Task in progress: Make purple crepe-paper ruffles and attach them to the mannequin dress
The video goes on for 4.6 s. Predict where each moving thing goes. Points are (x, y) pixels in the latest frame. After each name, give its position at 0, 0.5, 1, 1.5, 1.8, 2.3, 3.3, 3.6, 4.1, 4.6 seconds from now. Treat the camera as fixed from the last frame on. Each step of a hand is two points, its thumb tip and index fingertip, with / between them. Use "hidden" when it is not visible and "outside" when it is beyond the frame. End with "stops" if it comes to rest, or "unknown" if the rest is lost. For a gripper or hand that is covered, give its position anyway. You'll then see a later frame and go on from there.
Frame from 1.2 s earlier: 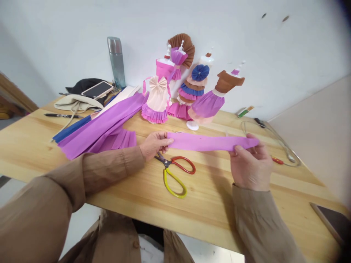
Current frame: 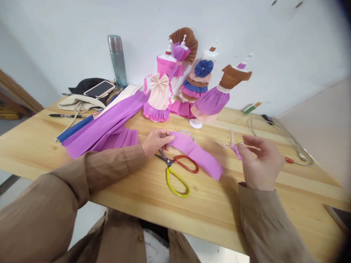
purple crepe-paper strip: (197, 153) (203, 175) (215, 179) (195, 172) (191, 164) (180, 166) (180, 173) (185, 171) (182, 170) (179, 169)
white tape roll: (186, 139) (185, 140) (189, 137) (174, 131) (172, 133) (172, 139) (169, 149) (171, 148) (169, 150) (167, 149)
left hand: (177, 138)/(172, 142) (185, 148)/(189, 148) (185, 144)/(183, 146) (173, 144)/(170, 149) (172, 147)/(169, 150) (173, 145)/(171, 149) (171, 147)/(172, 151) (169, 150)/(170, 153) (171, 153)/(171, 155) (173, 155)/(167, 157)
right hand: (234, 143)/(238, 139) (207, 159)/(205, 154) (218, 155)/(217, 157) (183, 148)/(179, 142) (182, 149)/(180, 153) (175, 153)/(171, 146) (176, 160)/(172, 151) (181, 159)/(179, 149) (179, 159)/(177, 150) (177, 159)/(174, 153)

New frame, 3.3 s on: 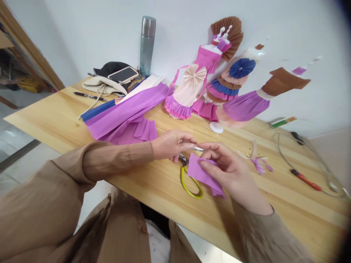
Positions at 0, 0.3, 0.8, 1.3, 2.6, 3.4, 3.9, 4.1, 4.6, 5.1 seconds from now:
purple crepe-paper strip: (204, 174) (209, 173) (204, 171) (199, 169) (198, 167) (197, 164) (198, 165) stops
left hand: (194, 146)/(195, 149) (192, 149)/(192, 152) (193, 151)/(194, 154) (195, 154)/(187, 155) (196, 154)/(192, 157) (193, 151)/(189, 154) (196, 154)/(192, 157) (195, 153)/(191, 157) (194, 153)/(190, 157) (196, 156)/(189, 158)
right hand: (201, 161)/(198, 150) (206, 160)/(206, 150) (203, 159)/(202, 150) (199, 160)/(196, 152) (196, 156)/(197, 162) (197, 157)/(195, 160) (198, 157)/(201, 164) stops

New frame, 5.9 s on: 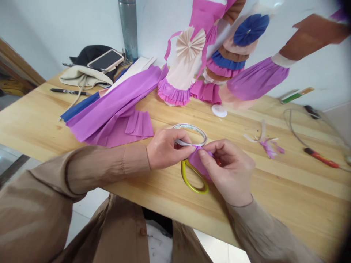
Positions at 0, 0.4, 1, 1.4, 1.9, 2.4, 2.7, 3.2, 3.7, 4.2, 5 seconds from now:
left hand: (195, 147)/(188, 151) (195, 153)/(187, 155) (199, 149)/(185, 148) (196, 150)/(185, 149) (198, 152)/(185, 152) stops
right hand: (199, 151)/(201, 155) (197, 151)/(205, 159) (198, 150)/(201, 156) (197, 154)/(196, 157) (199, 152)/(202, 155) (199, 151)/(210, 154) (200, 152)/(204, 158) (200, 154)/(196, 156) (201, 151)/(202, 154) (202, 151)/(209, 155) (203, 152)/(202, 157)

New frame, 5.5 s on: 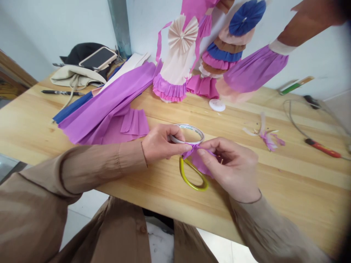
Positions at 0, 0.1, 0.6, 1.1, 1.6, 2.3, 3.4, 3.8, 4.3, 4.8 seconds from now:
purple crepe-paper strip: (197, 157) (197, 157) (199, 160) (199, 155) (198, 156) (198, 155) (200, 149) (199, 149) stops
left hand: (195, 149)/(181, 147) (195, 149)/(180, 147) (195, 157)/(182, 152) (196, 150)/(179, 143) (194, 152)/(180, 145) (196, 146)/(193, 135) (190, 144)/(182, 147) (189, 145)/(183, 147) (191, 148)/(183, 149) (189, 145)/(182, 148)
right hand: (198, 150)/(198, 154) (199, 149)/(200, 154) (197, 149)/(209, 155) (200, 147)/(206, 152) (202, 149)/(202, 153) (197, 148)/(201, 150) (198, 147)/(200, 154) (199, 148)/(194, 149) (200, 147)/(199, 151) (198, 150)/(195, 152)

